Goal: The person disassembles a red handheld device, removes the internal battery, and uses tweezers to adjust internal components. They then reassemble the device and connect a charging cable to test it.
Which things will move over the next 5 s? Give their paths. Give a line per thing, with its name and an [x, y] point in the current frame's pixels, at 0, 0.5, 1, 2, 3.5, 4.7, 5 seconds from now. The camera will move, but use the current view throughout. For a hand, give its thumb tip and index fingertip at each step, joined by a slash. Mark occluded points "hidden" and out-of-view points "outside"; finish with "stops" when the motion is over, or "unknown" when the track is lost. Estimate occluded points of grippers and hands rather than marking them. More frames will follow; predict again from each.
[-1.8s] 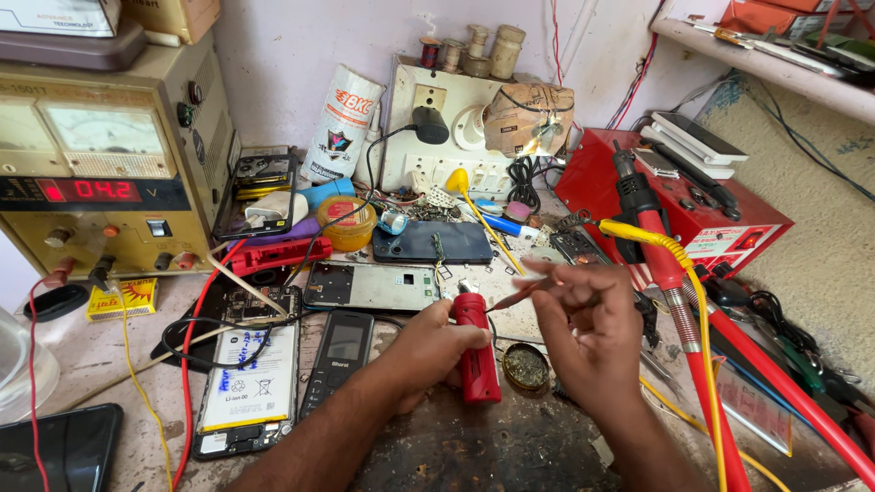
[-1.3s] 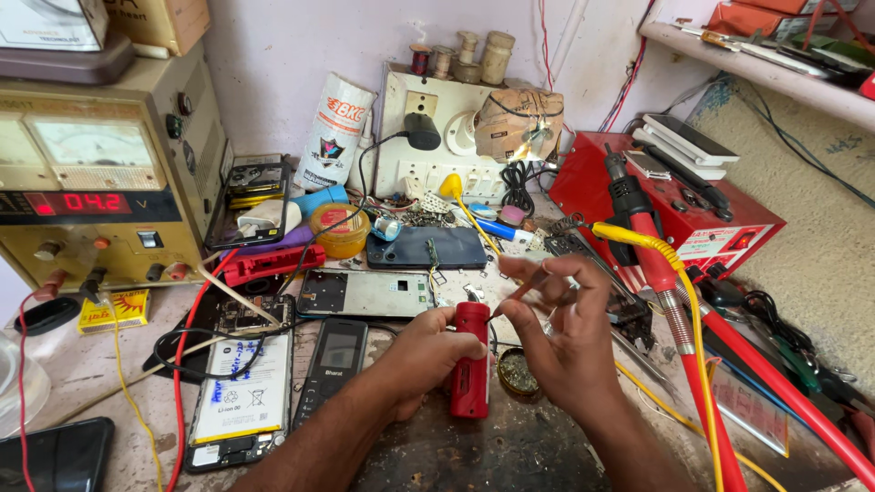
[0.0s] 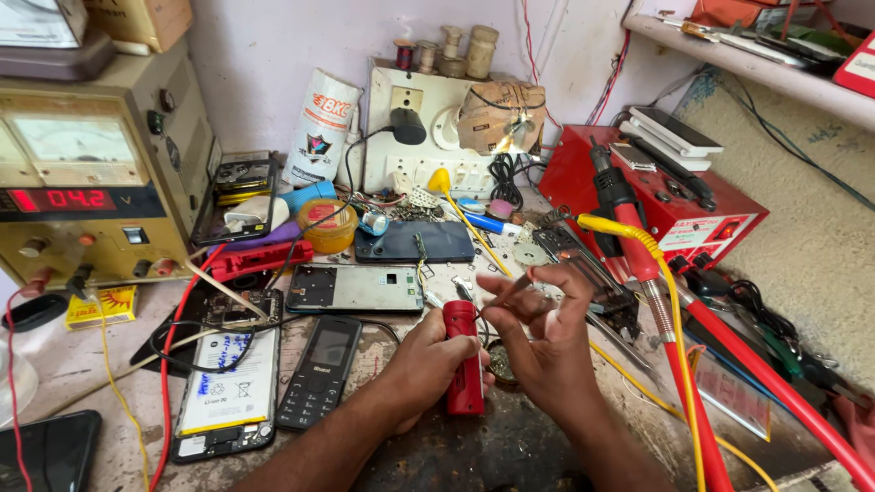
left hand: [474, 342]/[473, 328] [474, 345]/[476, 327] [475, 345]/[473, 330] [478, 345]/[478, 321] [479, 341]/[488, 332] [476, 341]/[485, 343] [476, 339]/[484, 339]

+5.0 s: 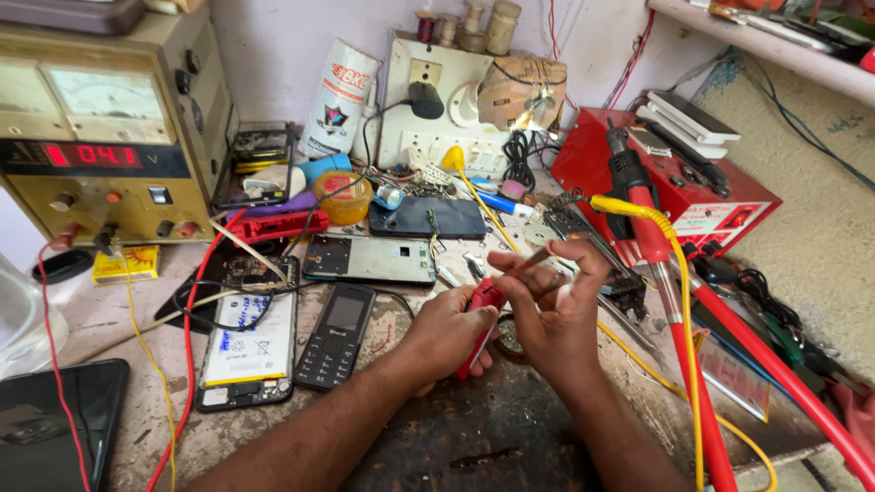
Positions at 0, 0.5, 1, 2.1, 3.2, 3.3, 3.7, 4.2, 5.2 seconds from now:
red flashlight: [480, 325] [475, 324] [478, 325] [493, 296] [485, 325] [496, 329] [492, 312] [497, 315] [492, 329]
left hand: [492, 309]/[499, 311] [491, 309]/[494, 317] [493, 312]/[497, 307] [499, 300]/[490, 236] [362, 208]/[451, 220] [360, 206]/[444, 215] [357, 209]/[438, 214] [352, 211]/[431, 206] [362, 211]/[435, 207]
right hand: [502, 285]/[549, 252] [503, 284]/[548, 252] [502, 285]/[550, 255] [516, 306]/[493, 278] [478, 337]/[482, 315] [508, 307]/[475, 311] [511, 287]/[462, 289] [517, 301]/[475, 294] [517, 294]/[460, 305]

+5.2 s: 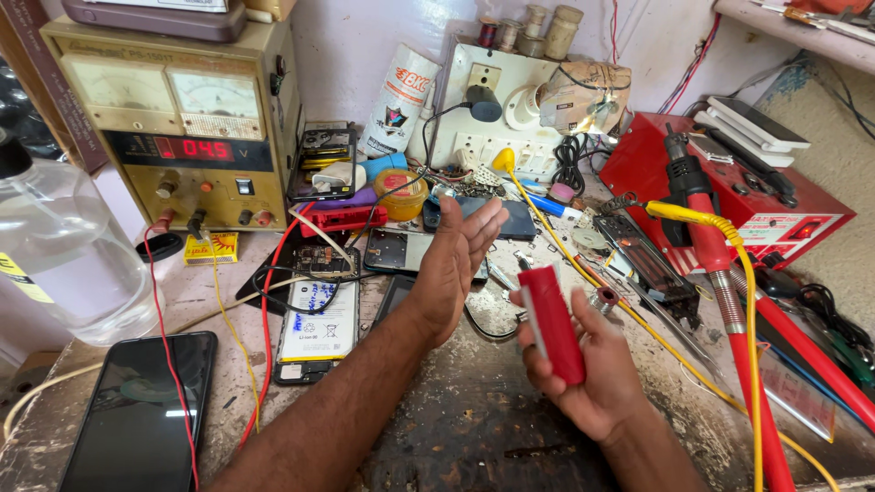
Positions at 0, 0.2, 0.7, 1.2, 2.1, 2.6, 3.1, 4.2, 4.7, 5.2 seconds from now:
red flashlight: [551, 325] [514, 331] [520, 323] [574, 311] [494, 265] [481, 247] [474, 246] [465, 238] [484, 235] [492, 243]
black charging cable: [491, 336] [491, 336] [491, 336] [491, 336] [491, 336] [499, 334] [499, 332] [499, 329] [508, 327] [512, 324]
left hand: [437, 205]/[498, 205] [441, 201]/[496, 193] [424, 201]/[503, 215] [443, 200]/[492, 213] [506, 234]/[510, 246] [470, 214]/[505, 232] [459, 212]/[500, 220] [453, 210]/[463, 205] [488, 218]/[489, 204] [501, 234]/[502, 217]
right hand: [579, 292]/[520, 300] [509, 342]/[503, 317] [513, 332]/[507, 309] [596, 288]/[544, 279] [567, 265]/[563, 240] [525, 278]/[535, 258] [498, 282]/[500, 258] [507, 275]/[506, 258] [520, 270]/[520, 253] [518, 282]/[510, 265]

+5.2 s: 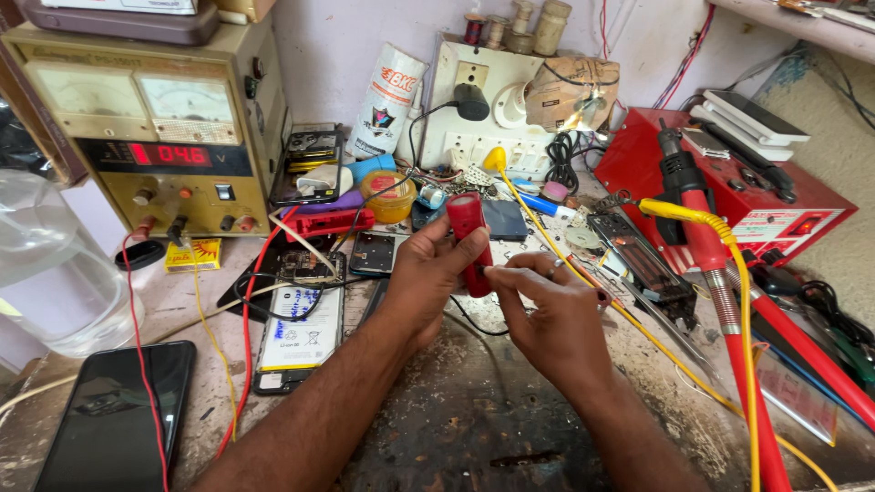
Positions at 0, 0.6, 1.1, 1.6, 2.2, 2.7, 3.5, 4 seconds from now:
red flashlight: [472, 245] [477, 254] [475, 248] [479, 238] [489, 229] [493, 227] [494, 240] [499, 239]
black charging cable: [485, 331] [497, 328] [500, 322] [568, 273] [574, 261] [577, 267] [551, 296] [528, 314]
left hand: [479, 235]/[482, 218] [489, 245]/[487, 228] [475, 232]/[480, 225] [475, 220]/[472, 213] [485, 238]/[488, 213] [511, 261]/[497, 200] [498, 272]/[493, 216] [502, 290]/[496, 216]
right hand: [498, 285]/[489, 268] [505, 295]/[486, 277] [485, 300]/[496, 261] [531, 265]/[508, 266] [538, 260]/[509, 270] [530, 262]/[504, 270] [515, 275]/[521, 254] [512, 283]/[518, 253]

